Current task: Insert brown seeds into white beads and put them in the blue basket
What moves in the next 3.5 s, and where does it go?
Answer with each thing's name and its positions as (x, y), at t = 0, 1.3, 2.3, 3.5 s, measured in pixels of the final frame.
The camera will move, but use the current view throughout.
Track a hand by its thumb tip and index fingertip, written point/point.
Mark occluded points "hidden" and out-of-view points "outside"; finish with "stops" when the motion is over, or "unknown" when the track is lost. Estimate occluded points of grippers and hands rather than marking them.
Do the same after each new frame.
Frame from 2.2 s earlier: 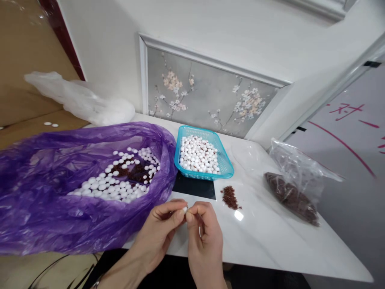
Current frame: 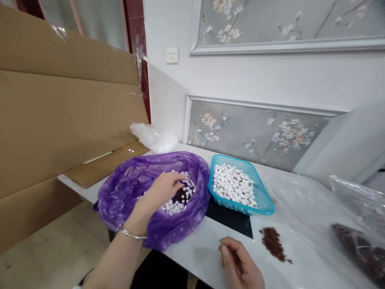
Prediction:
small brown seed: hidden (285, 250) (226, 234) hidden
left hand: (185, 186)/(192, 183) (228, 228)/(228, 221) (224, 229)/(225, 228) (226, 231)/(225, 225)
right hand: (221, 246)/(220, 245) (288, 253)/(287, 258) (228, 235)/(227, 242) (240, 233)/(235, 235)

